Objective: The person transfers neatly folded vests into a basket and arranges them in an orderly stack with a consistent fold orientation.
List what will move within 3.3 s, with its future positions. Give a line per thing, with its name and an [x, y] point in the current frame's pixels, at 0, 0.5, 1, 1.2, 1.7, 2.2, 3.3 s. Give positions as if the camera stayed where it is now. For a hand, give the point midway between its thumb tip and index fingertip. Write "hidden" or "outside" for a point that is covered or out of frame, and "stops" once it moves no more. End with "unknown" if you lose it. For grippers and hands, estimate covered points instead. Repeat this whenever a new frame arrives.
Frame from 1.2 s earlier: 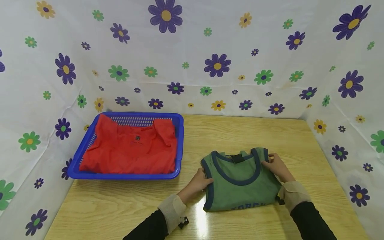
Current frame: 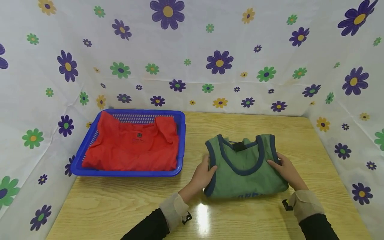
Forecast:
folded green vest with navy trim: [244, 170] [230, 153] [178, 140] [159, 137] [132, 140] [132, 144] [130, 145]
left hand: [206, 157] [192, 141] [141, 128] [122, 125] [98, 127] [100, 133] [147, 158]
right hand: [256, 153] [246, 138] [203, 129] [185, 127] [162, 128] [159, 135] [174, 149]

